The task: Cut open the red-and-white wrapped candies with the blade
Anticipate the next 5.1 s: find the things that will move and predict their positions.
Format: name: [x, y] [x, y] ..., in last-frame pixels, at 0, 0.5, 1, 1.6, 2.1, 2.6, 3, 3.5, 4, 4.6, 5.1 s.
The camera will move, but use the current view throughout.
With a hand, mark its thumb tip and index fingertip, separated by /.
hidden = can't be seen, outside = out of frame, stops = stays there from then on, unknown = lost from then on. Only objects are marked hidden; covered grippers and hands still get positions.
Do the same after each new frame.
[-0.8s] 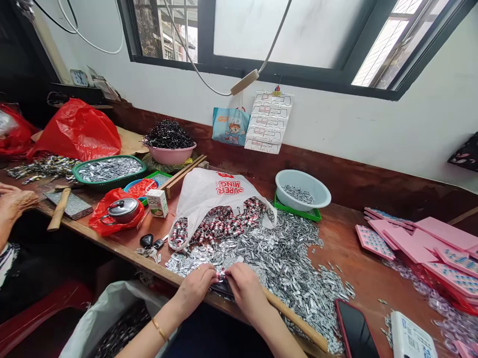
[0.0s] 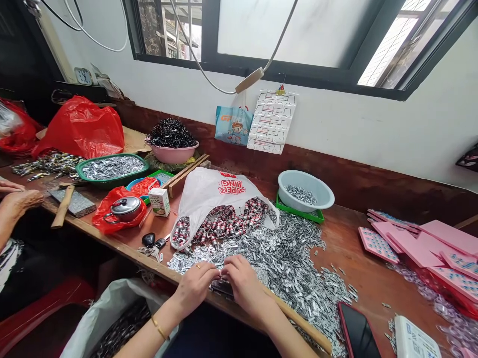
small red, white and silver piece: [220, 271] [226, 286] [231, 304] [218, 289] [215, 288] [213, 290] [212, 289] [212, 290] [213, 291] [219, 277] [222, 290]
left hand: [215, 274]/[221, 278] [218, 282]/[223, 291] [224, 298]/[231, 305] [214, 279]/[211, 284] [214, 280]/[208, 284] [214, 281]/[209, 283] [213, 283]/[209, 284] [215, 281]/[208, 284] [213, 284]/[208, 286] [207, 275]/[210, 280] [216, 287]/[220, 295]
right hand: [228, 275]/[222, 278] [232, 287]/[226, 284] [238, 305]/[233, 302] [279, 264]/[280, 270] [257, 276]/[256, 276] [227, 280]/[218, 287] [224, 281]/[215, 287] [226, 285]/[218, 279] [224, 286]/[217, 282] [219, 277]/[217, 271] [227, 290]/[223, 285]

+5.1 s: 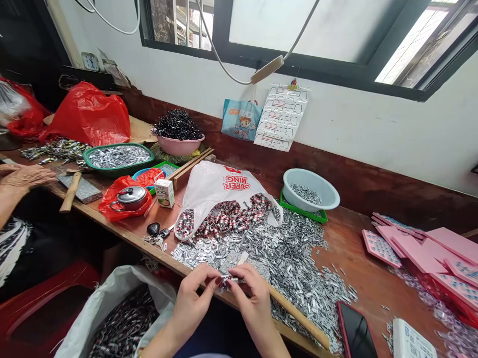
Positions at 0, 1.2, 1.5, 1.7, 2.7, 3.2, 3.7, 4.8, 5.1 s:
wooden-handled hammer: [287, 306] hidden hidden hidden hidden hidden hidden [252, 296] [251, 300]
small red, white and silver piece: [225, 280] [215, 289] [209, 287] [212, 282] [214, 283] stops
left hand: [219, 278]/[223, 285] [211, 277]/[208, 284] [212, 275]/[204, 279] [215, 272]/[207, 274] [216, 271]/[210, 273] stops
right hand: [231, 281]/[226, 276] [235, 261]/[236, 260] [234, 260]/[233, 261] [233, 258]/[231, 259] [224, 270]/[214, 266] [219, 268]/[210, 260] [217, 267]/[214, 254] [248, 299]/[236, 279] [247, 300]/[234, 280]

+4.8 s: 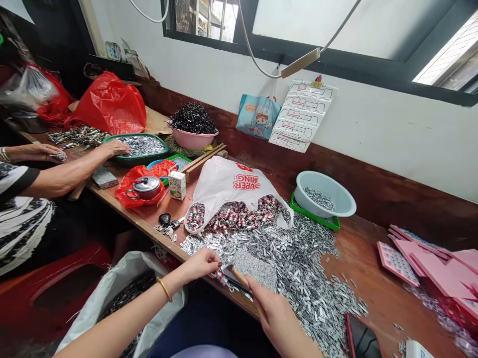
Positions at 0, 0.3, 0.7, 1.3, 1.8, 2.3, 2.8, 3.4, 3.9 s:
wooden-handled hammer: [258, 294] [257, 298] [258, 301] [258, 302] [258, 304] [256, 299] [256, 298] [301, 300] [301, 300]
small red, white and silver piece: [222, 277] [222, 278] [223, 279] [223, 278] [222, 278] [223, 279] [222, 280] [229, 265] [234, 264]
left hand: [224, 267]/[218, 269] [222, 267]/[219, 269] [224, 269]/[220, 268] [224, 270]/[220, 269] [221, 270]/[218, 269] [222, 271]/[219, 271] [223, 270]/[219, 270] [224, 257]/[226, 257] [230, 262]/[235, 265]

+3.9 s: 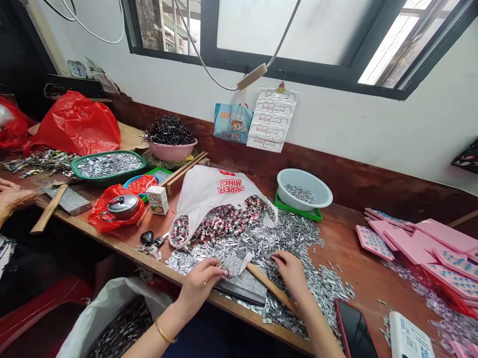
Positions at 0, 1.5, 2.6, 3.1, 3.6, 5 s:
smartphone in red case: [356, 330] [356, 330] [356, 330] [357, 334] [275, 219] [269, 219]
small red, white and silver piece: [223, 273] [223, 283] [235, 306] [229, 300] [233, 299] [212, 288]
left hand: [219, 273]/[224, 275] [218, 280]/[222, 281] [231, 297]/[233, 305] [224, 292]/[226, 299] [227, 290]/[229, 298] [213, 281]/[208, 284]
right hand: [274, 257]/[268, 258] [229, 282]/[230, 282] [304, 308]/[309, 297] [344, 324]/[369, 340] [266, 213]/[280, 209] [259, 273]/[256, 267]

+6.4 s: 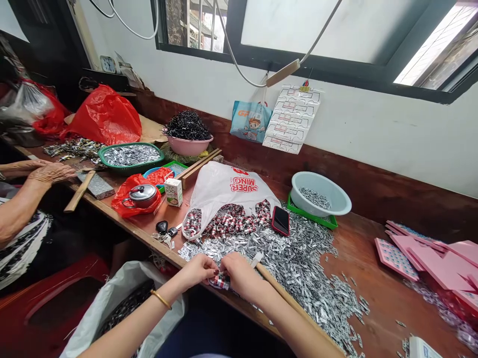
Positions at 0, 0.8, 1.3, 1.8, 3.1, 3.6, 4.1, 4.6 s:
wooden-handled hammer: [293, 301] [293, 301] [289, 296] [275, 306] [272, 308] [269, 310] [284, 300] [295, 307]
left hand: [221, 274]/[217, 278] [222, 276]/[215, 276] [221, 275]/[217, 275] [222, 275]/[218, 277] [220, 278]/[220, 279] [220, 277]/[221, 279] [224, 269]/[229, 266] [218, 289]/[229, 276]
right hand: [232, 273]/[223, 275] [224, 272]/[217, 266] [291, 301]/[282, 291] [271, 303]/[253, 280] [268, 307]/[250, 283] [267, 307]/[248, 283] [283, 286]/[276, 275] [287, 265]/[284, 267]

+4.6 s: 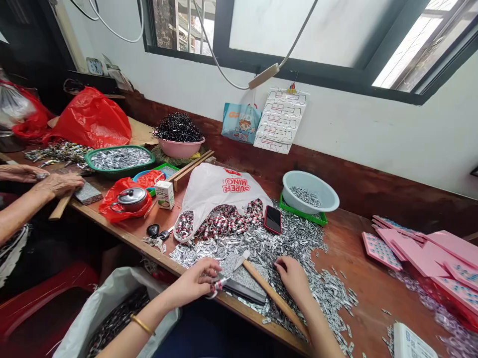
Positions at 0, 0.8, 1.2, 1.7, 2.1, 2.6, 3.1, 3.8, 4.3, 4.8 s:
small red, white and silver piece: [218, 285] [223, 273] [225, 268] [221, 265] [230, 271] [230, 283] [228, 279] [230, 277] [227, 278] [227, 274]
left hand: [210, 291]/[221, 277] [240, 341]/[246, 341] [228, 272]/[230, 265] [215, 262]/[226, 260] [225, 268]/[229, 272] [229, 284]/[235, 273] [226, 264]/[229, 263] [225, 273]/[226, 277] [224, 273]/[225, 278] [224, 271]/[230, 273]
right hand: [278, 263]/[276, 266] [280, 266]/[278, 270] [281, 258]/[276, 258] [239, 277]/[232, 275] [240, 272]/[233, 273] [243, 273]/[235, 272] [240, 272]/[233, 268] [238, 273]/[232, 269] [236, 271]/[230, 278] [231, 277]/[226, 276]

